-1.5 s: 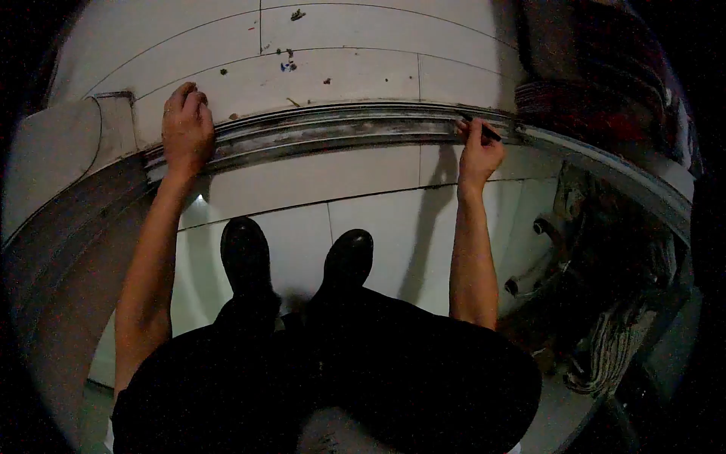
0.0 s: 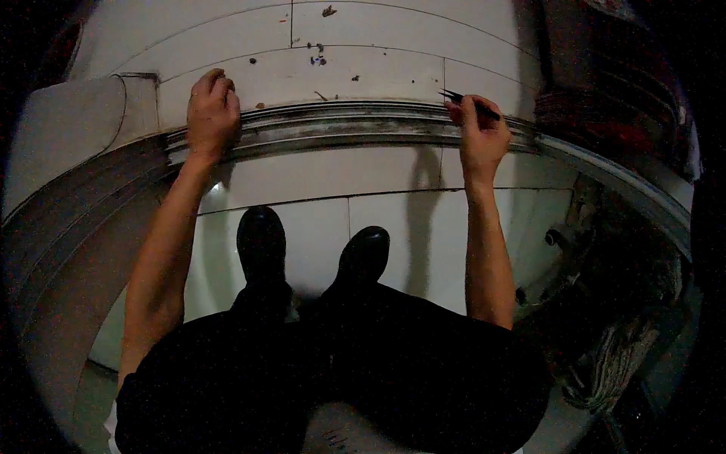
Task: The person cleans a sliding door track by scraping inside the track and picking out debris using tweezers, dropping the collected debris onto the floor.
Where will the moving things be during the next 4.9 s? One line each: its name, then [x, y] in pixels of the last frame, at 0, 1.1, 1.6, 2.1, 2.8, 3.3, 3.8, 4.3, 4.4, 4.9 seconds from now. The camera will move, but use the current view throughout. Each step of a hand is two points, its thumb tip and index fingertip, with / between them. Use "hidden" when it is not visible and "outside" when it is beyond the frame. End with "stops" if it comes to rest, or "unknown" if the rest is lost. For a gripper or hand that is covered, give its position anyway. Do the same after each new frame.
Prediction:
black tweezers: [468, 103] [400, 109] [394, 111] [408, 99] [489, 134] [473, 124] [449, 116] [430, 112] [437, 106] [463, 83]
right hand: [471, 99]/[465, 99] [391, 106]/[392, 103] [384, 110]/[386, 106] [401, 97]/[402, 91] [487, 128]/[480, 127] [467, 118]/[464, 116] [440, 109]/[438, 109] [416, 105]/[421, 103] [422, 100]/[423, 100] [460, 89]/[463, 72]

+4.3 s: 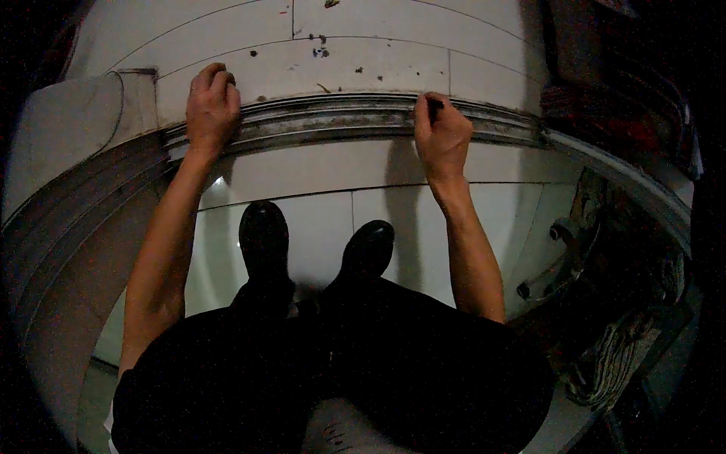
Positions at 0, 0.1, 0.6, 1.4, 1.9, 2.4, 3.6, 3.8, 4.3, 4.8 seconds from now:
black tweezers: [433, 106] [442, 99] [470, 74] [341, 66] [402, 103] [405, 125] [373, 127] [388, 108] [397, 129] [367, 126]
left hand: [229, 84]/[229, 76] [229, 85]/[229, 77] [222, 83]/[220, 75] [298, 59]/[313, 30] [276, 66]/[283, 55] [225, 95]/[225, 86] [218, 108]/[218, 98] stops
right hand: [420, 98]/[424, 96] [426, 93]/[427, 93] [468, 80]/[471, 63] [338, 74]/[337, 58] [398, 99]/[394, 94] [400, 117]/[398, 116] [366, 114]/[365, 116] [393, 102]/[386, 99] [395, 120]/[392, 118] [361, 115]/[360, 116]

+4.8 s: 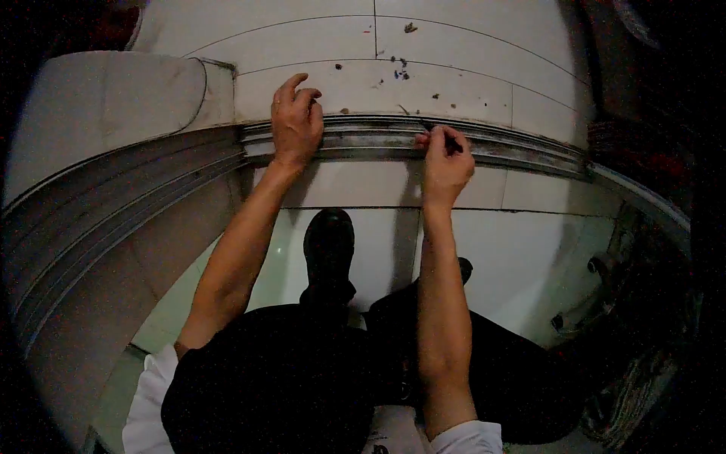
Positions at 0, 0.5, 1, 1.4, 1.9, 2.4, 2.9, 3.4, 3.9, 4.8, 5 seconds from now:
black tweezers: [441, 136] [395, 127] [422, 117] [426, 134] [430, 131] [414, 127] [423, 115] [429, 128] [434, 132] [354, 119] [354, 119]
left hand: [312, 103]/[316, 94] [286, 115]/[292, 105] [307, 140]/[311, 127] [338, 146]/[340, 131] [298, 144]/[302, 131] [304, 144]/[310, 132] [329, 129]/[330, 110] [376, 119]/[379, 105] [283, 126]/[281, 112] [289, 189]/[294, 180] [292, 191]/[298, 182]
right hand: [438, 127]/[436, 128] [389, 119]/[389, 122] [424, 109]/[417, 110] [427, 126]/[421, 127] [429, 123]/[424, 124] [407, 118]/[403, 120] [419, 113]/[417, 109] [424, 117]/[413, 119] [430, 122]/[424, 124] [345, 110]/[342, 113] [348, 108]/[341, 114]

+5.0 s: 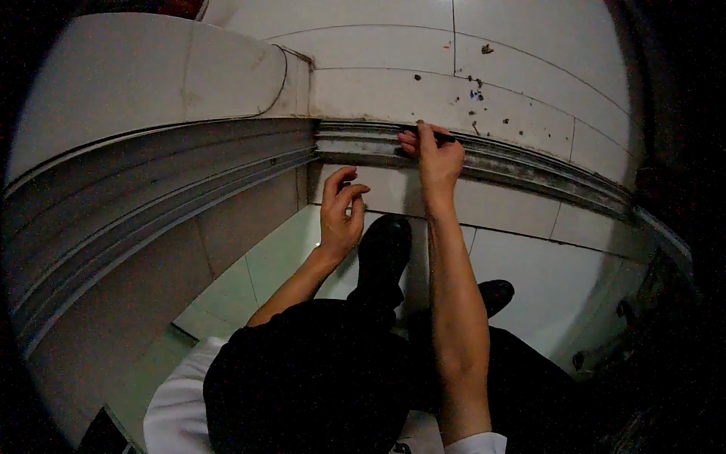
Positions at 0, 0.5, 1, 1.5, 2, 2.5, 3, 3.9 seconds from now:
black tweezers: [429, 134] [399, 133] [464, 127] [428, 154] [369, 155] [395, 153] [384, 150] [403, 141]
left hand: [357, 197]/[365, 189] [355, 191]/[363, 184] [377, 166]/[383, 153] [412, 147]/[422, 150] [359, 151]/[368, 152] [385, 144]/[393, 147] [374, 144]/[382, 144] [390, 148]/[395, 145]
right hand: [424, 122]/[415, 126] [390, 122]/[385, 126] [459, 121]/[457, 117] [425, 157]/[432, 145] [368, 163]/[374, 146] [394, 155]/[401, 141] [382, 150]/[390, 135] [404, 152]/[409, 134]

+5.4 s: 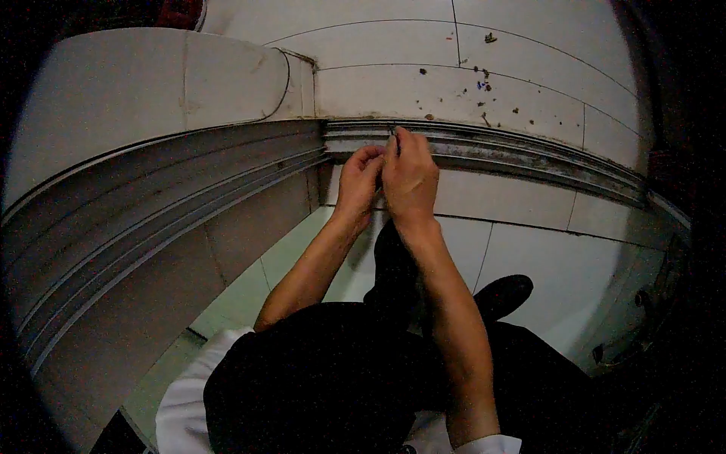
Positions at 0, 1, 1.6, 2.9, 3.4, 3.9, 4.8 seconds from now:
black tweezers: [396, 140] [445, 135] [441, 146] [472, 116] [403, 140] [365, 135] [356, 126]
left hand: [383, 157]/[386, 150] [392, 156]/[396, 151] [395, 156]/[400, 152] [397, 156]/[402, 154] [394, 163]/[401, 157] [388, 172]/[386, 162] [396, 183]/[395, 177]
right hand: [395, 141]/[400, 132] [445, 140]/[446, 129] [440, 148]/[442, 139] [474, 116]/[472, 111] [402, 139]/[403, 131] [357, 134]/[360, 125] [345, 120]/[343, 123]

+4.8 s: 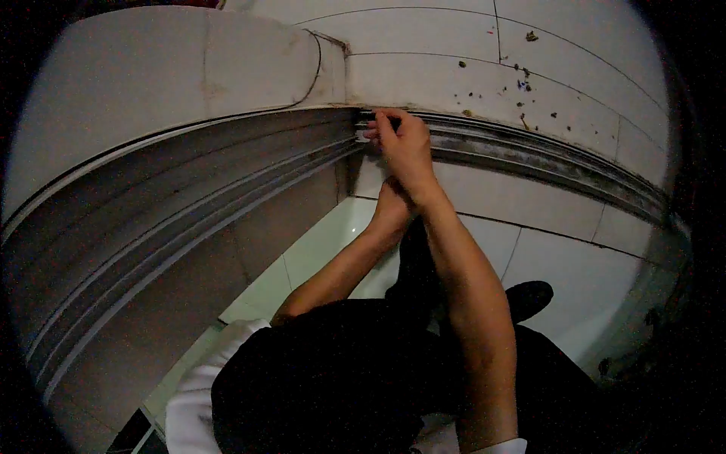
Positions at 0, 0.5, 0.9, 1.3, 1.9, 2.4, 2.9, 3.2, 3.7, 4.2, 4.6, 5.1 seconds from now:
black tweezers: [389, 120] [466, 108] [484, 125] [407, 131] [392, 121] [393, 122] [469, 114] [476, 124] [511, 121] [485, 130] [422, 128] [417, 118]
small dark clump of debris: hidden [436, 89] [474, 91] stops
left hand: [429, 184]/[428, 176] [431, 180]/[436, 179] [437, 172]/[442, 170] [429, 181]/[431, 168] [427, 185]/[426, 177] [431, 187]/[434, 183] [440, 180]/[446, 177] [438, 121]/[445, 115] [458, 66]/[465, 76] [427, 137]/[422, 127] [409, 161]/[407, 141] [403, 155]/[407, 142]
right hand: [377, 113]/[374, 116] [471, 109]/[464, 102] [489, 125]/[480, 116] [407, 130]/[403, 120] [385, 117]/[383, 113] [382, 116]/[379, 111] [474, 114]/[465, 106] [491, 129]/[475, 116] [533, 137]/[517, 124] [494, 132]/[480, 120] [424, 128]/[416, 118] [410, 114]/[405, 113]

